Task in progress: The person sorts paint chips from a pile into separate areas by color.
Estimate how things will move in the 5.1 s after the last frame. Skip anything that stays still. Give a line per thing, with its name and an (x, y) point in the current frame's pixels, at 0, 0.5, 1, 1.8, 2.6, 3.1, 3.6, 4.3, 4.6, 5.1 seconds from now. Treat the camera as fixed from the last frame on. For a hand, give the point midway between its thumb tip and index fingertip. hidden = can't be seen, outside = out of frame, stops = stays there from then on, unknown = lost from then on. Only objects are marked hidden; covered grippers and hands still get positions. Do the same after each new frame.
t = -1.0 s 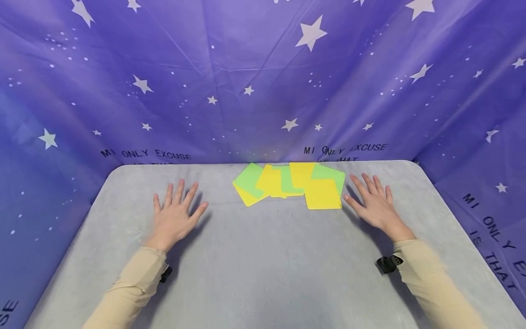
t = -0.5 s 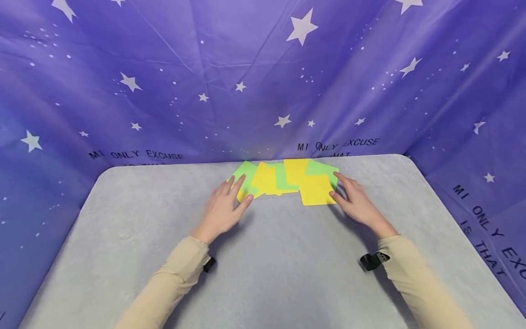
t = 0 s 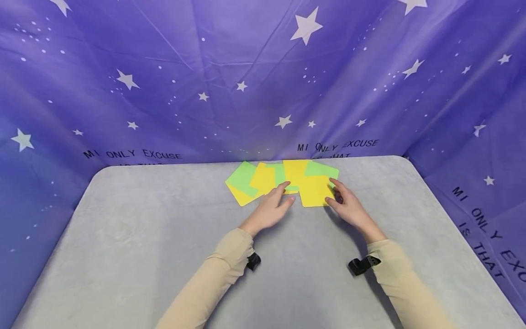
yellow paint chip: (316, 191) (314, 191) (310, 194) (303, 207) (271, 217) (242, 224) (216, 228) stops
left hand: (295, 189) (302, 185) (299, 190) (290, 208) (258, 219) (227, 227) (198, 233) (196, 237) (196, 237) (200, 234)
right hand: (333, 188) (330, 190) (330, 192) (321, 211) (290, 221) (261, 225) (235, 228) (232, 230) (233, 231) (245, 225)

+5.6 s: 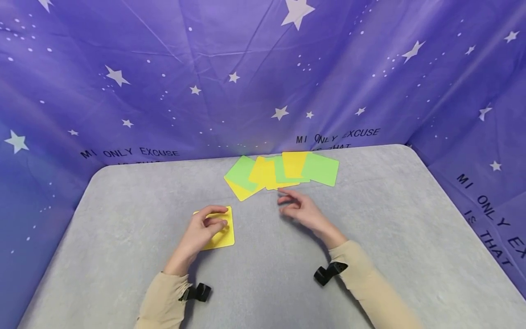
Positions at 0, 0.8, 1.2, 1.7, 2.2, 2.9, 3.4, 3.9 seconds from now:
green paint chip: (320, 169) (320, 169) (320, 169) (322, 168) (320, 171) (315, 183) (313, 191) (310, 200)
left hand: (230, 219) (294, 196) (304, 180) (315, 168) (309, 172) (301, 181) (301, 190) (297, 196)
right hand: (284, 201) (332, 181) (342, 178) (348, 175) (344, 176) (336, 188) (334, 197) (331, 205)

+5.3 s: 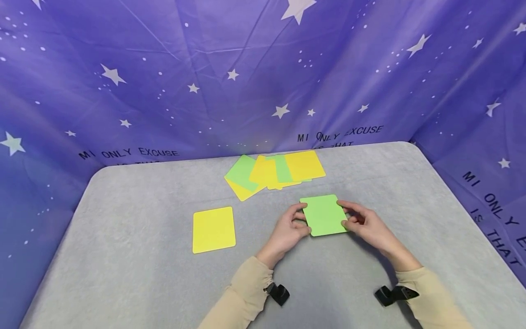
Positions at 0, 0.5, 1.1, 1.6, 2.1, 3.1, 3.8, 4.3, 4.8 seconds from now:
yellow paint chip: (305, 165) (305, 165) (305, 165) (305, 165) (305, 165) (302, 164) (306, 179) (300, 192) (293, 201)
left hand: (313, 218) (318, 220) (318, 216) (318, 218) (307, 197) (296, 170) (292, 182) (287, 194) (277, 202)
right hand: (344, 213) (348, 214) (346, 216) (346, 213) (342, 191) (328, 161) (326, 176) (320, 187) (310, 195)

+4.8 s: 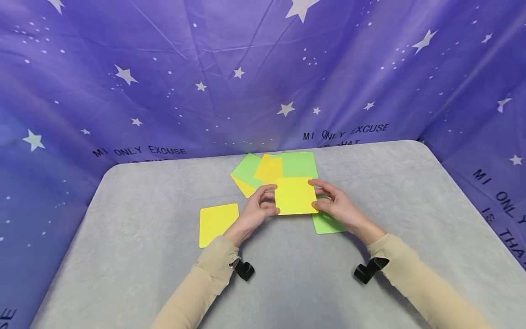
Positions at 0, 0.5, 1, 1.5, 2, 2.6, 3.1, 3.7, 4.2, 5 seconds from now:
yellow paint chip: (296, 196) (280, 202) (259, 209) (235, 216) (219, 224) (219, 223) (218, 219) stops
left hand: (282, 199) (266, 207) (245, 215) (222, 223) (205, 231) (204, 230) (221, 220) (269, 197) (284, 177) (285, 170)
right hand: (315, 193) (299, 199) (279, 205) (255, 213) (239, 223) (237, 221) (263, 205) (304, 186) (318, 172) (327, 163)

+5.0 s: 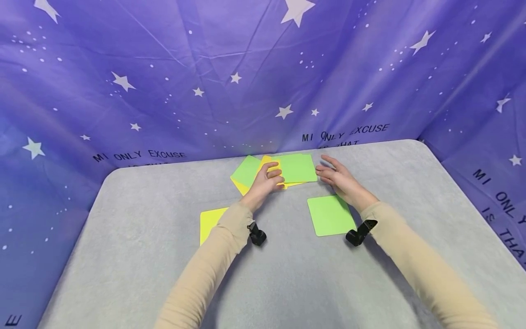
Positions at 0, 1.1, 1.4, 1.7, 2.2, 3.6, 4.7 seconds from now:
green paint chip: (298, 168) (307, 199) (316, 203) (322, 206) (331, 213) (327, 215) (330, 218)
left hand: (284, 172) (290, 195) (301, 200) (308, 203) (318, 212) (312, 209) (274, 177)
right hand: (326, 165) (330, 193) (339, 198) (346, 199) (355, 207) (348, 204) (310, 171)

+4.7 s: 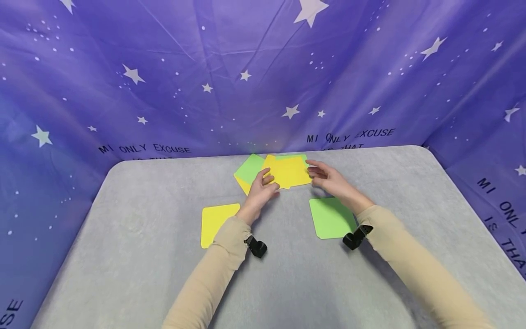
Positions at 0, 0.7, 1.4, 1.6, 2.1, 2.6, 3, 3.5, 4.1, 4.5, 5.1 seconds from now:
yellow paint chip: (291, 172) (291, 177) (296, 188) (295, 193) (285, 203) (269, 208) (255, 213) (236, 219) (226, 221) (224, 225) (223, 225)
left hand: (278, 177) (278, 182) (275, 191) (273, 194) (269, 203) (253, 206) (238, 213) (219, 219) (208, 223) (208, 226) (209, 227)
right hand: (314, 172) (318, 176) (320, 188) (316, 192) (305, 201) (291, 205) (277, 209) (259, 215) (246, 217) stops

